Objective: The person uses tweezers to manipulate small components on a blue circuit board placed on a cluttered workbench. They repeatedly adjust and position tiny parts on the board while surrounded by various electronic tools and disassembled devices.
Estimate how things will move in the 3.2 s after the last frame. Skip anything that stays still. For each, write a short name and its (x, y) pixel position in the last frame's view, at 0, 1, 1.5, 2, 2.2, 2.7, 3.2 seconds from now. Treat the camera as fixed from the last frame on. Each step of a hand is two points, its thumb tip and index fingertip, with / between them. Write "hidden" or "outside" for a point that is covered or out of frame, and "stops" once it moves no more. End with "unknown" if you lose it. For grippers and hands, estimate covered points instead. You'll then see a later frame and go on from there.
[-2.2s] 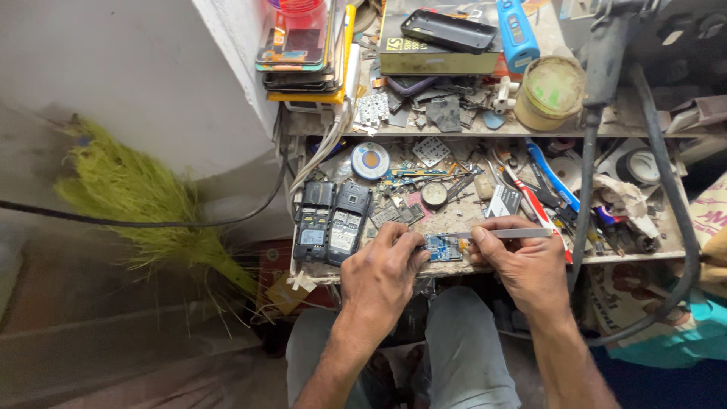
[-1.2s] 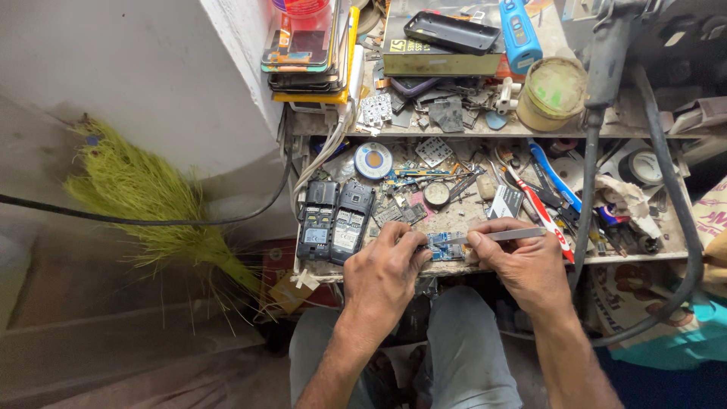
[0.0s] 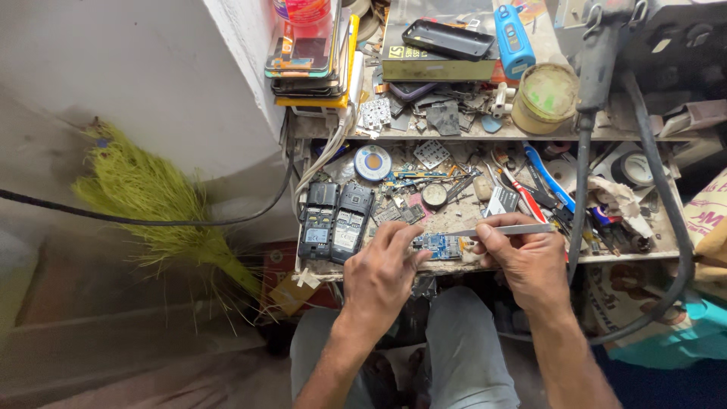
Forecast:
metal tweezers: (500, 231) (502, 226) (505, 225) (521, 216) (518, 217) (516, 214) (524, 221)
left hand: (426, 252)/(417, 230) (378, 255)/(380, 243) (385, 246)/(379, 244) (424, 232)/(421, 229) (426, 230)/(422, 227) (427, 231)/(424, 226) (428, 241)/(424, 227)
right hand: (484, 228)/(481, 227) (492, 224)/(489, 217) (496, 220)/(493, 213) (512, 211)/(505, 206) (506, 212)/(503, 204) (504, 216)/(501, 199) (513, 224)/(511, 204)

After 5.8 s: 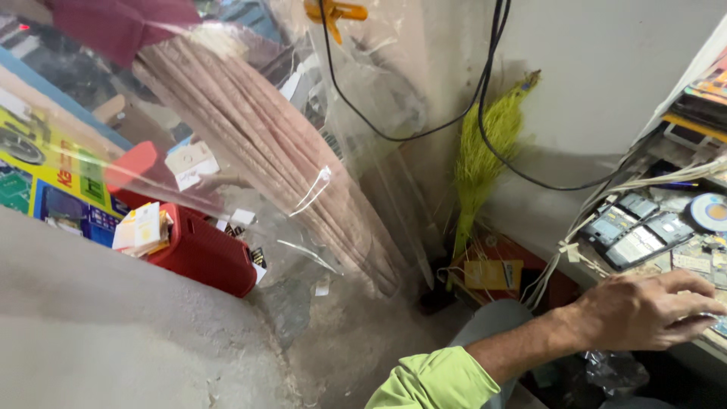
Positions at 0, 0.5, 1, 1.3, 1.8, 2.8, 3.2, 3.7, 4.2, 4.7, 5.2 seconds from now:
left hand: (699, 331)/(716, 311) (709, 327)/outside outside outside outside outside outside outside outside outside outside

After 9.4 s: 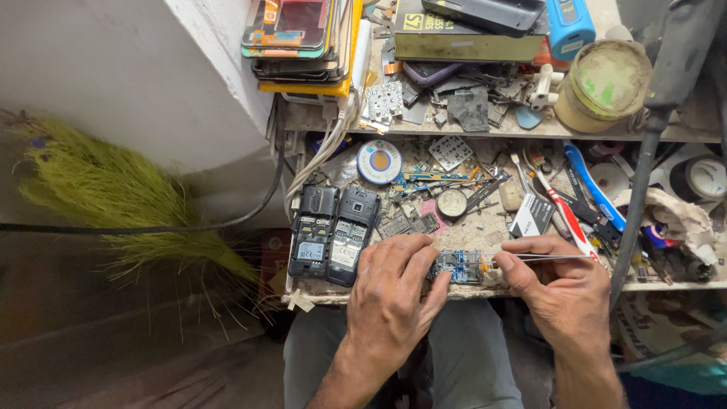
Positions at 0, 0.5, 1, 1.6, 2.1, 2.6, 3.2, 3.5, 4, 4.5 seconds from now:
left hand: (448, 277)/(435, 248) (446, 277)/(437, 254) (447, 276)/(436, 258) (446, 276)/(435, 258) (445, 278)/(440, 258) (449, 286)/(438, 261) (446, 298)/(436, 276) (446, 287)/(436, 265) (443, 277)/(432, 255) (443, 275)/(432, 251)
right hand: (504, 259)/(509, 247) (507, 259)/(513, 245) (505, 255)/(512, 236) (503, 256)/(512, 233) (507, 255)/(517, 233) (509, 254)/(510, 245) (506, 267)/(507, 262) (503, 258)/(508, 252) (504, 251)/(508, 246) (503, 248)/(506, 242)

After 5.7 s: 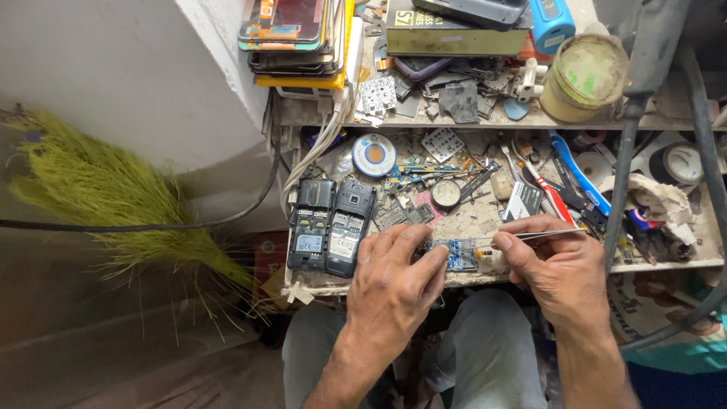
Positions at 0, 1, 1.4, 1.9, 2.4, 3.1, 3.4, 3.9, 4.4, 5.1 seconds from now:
metal tweezers: (523, 236) (525, 239) (523, 235) (519, 238) (514, 240) (526, 246) (522, 248) (521, 247) (525, 251) (525, 252)
left hand: (442, 265)/(442, 247) (429, 258)/(427, 237) (432, 258)/(428, 239) (435, 257)/(430, 240) (435, 258)/(432, 239) (433, 271)/(438, 243) stops

